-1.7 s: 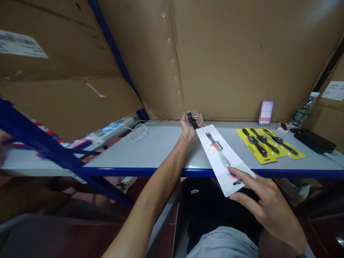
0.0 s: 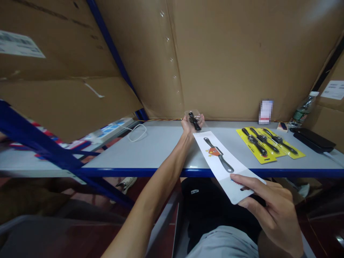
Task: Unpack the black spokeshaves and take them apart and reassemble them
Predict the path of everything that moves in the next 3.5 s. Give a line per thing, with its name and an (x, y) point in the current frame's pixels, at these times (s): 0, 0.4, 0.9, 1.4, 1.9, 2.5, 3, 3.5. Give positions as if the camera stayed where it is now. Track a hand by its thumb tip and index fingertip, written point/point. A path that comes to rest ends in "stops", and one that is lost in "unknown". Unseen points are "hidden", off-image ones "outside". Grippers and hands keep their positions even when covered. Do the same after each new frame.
yellow backing card with white back: (226, 165) (224, 164) (224, 164) (217, 158) (213, 149) (212, 141) (213, 139) (214, 137)
black spokeshave in clear blister: (194, 121) (194, 121) (195, 121) (195, 121) (197, 119) (204, 118) (203, 117) (207, 116)
left hand: (187, 115)/(194, 111) (187, 115)/(194, 111) (187, 115)/(195, 112) (188, 116)/(196, 112) (196, 118)/(199, 112) (206, 119)/(214, 117) (205, 117)/(214, 119) (210, 120)/(218, 120)
right hand: (239, 195)/(228, 180) (239, 195)/(229, 178) (236, 195)/(225, 176) (222, 187)/(213, 165) (215, 174)/(209, 156) (210, 163)/(208, 148) (215, 156)/(228, 133) (214, 155)/(227, 133)

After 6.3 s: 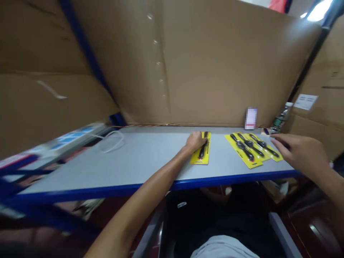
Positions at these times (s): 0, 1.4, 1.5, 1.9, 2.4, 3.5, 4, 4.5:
yellow backing card with white back: (201, 150) (175, 147) (174, 147) (161, 145) stops
black spokeshave in clear blister: (204, 145) (180, 138) (181, 137) (166, 140) stops
packaged spokeshave on yellow card: (242, 147) (188, 145) (188, 145) (188, 141) (177, 140) stops
packaged spokeshave on yellow card: (252, 145) (203, 143) (202, 143) (201, 138) (194, 136) (189, 139) stops
yellow backing card with white back: (268, 148) (216, 142) (216, 142) (221, 147) (237, 165) (224, 144) (213, 138) (215, 140)
black spokeshave: (263, 145) (216, 141) (215, 141) (221, 145) (237, 160) hidden hidden hidden
left hand: (207, 139)/(204, 140) (186, 149)/(190, 143) (188, 146)/(190, 141) (212, 153)/(212, 145) (205, 151)/(205, 143) (227, 125)/(240, 136) (211, 124)/(220, 133) (215, 126)/(220, 135)

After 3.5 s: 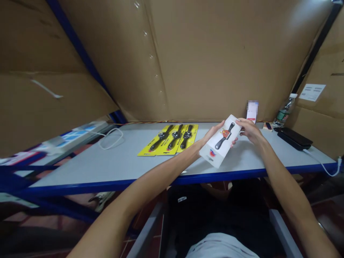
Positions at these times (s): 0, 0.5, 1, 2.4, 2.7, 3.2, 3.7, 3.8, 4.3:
yellow backing card with white back: (221, 141) (210, 135) (213, 137) (275, 152) (269, 149) stops
black spokeshave: hidden hidden hidden (198, 132) (205, 135) (208, 135) (208, 133) (208, 134) (218, 131)
clear plastic blister: hidden hidden hidden (199, 133) (206, 133) (207, 131) (207, 128) (207, 129) (207, 135)
left hand: (224, 121)/(238, 132) (208, 121)/(218, 130) (213, 122)/(219, 131) (190, 121)/(200, 124) (199, 122)/(209, 125) (201, 123)/(213, 124) (201, 118)/(212, 121) (202, 119)/(213, 122) (200, 121)/(208, 125)
right hand: (234, 121)/(235, 123) (211, 155)/(209, 157) (209, 156)/(210, 159) (306, 175)/(309, 177) (287, 164)/(299, 163) (214, 143)/(212, 141) (203, 132)/(210, 138) (204, 131)/(210, 137) (214, 125)/(214, 131)

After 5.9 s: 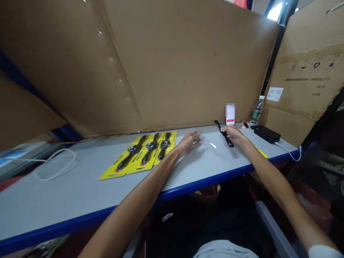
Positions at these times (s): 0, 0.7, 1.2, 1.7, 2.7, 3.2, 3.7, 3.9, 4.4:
black spokeshave: (224, 133) (223, 139) (220, 139) (220, 139) (204, 135) (199, 131) (198, 134) stops
clear plastic blister: (196, 142) (208, 144) (202, 126) (252, 136) (250, 138) stops
right hand: (221, 130)/(223, 131) (220, 136)/(222, 136) (218, 133)/(219, 134) (256, 130)/(258, 128) (213, 134)/(214, 136) (209, 123)/(207, 123) (199, 138)/(201, 142) (200, 138)/(203, 143) (201, 139)/(200, 140)

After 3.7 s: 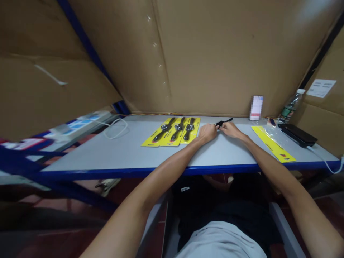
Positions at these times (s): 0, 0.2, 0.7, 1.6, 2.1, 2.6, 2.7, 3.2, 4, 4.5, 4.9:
right hand: (220, 128)/(222, 132) (221, 129)/(223, 133) (222, 129)/(221, 130) (222, 128)/(221, 123) (221, 125)/(222, 126) (222, 128)/(217, 127) (222, 126)/(217, 126) (222, 128)/(222, 128) (227, 126)/(220, 126) stops

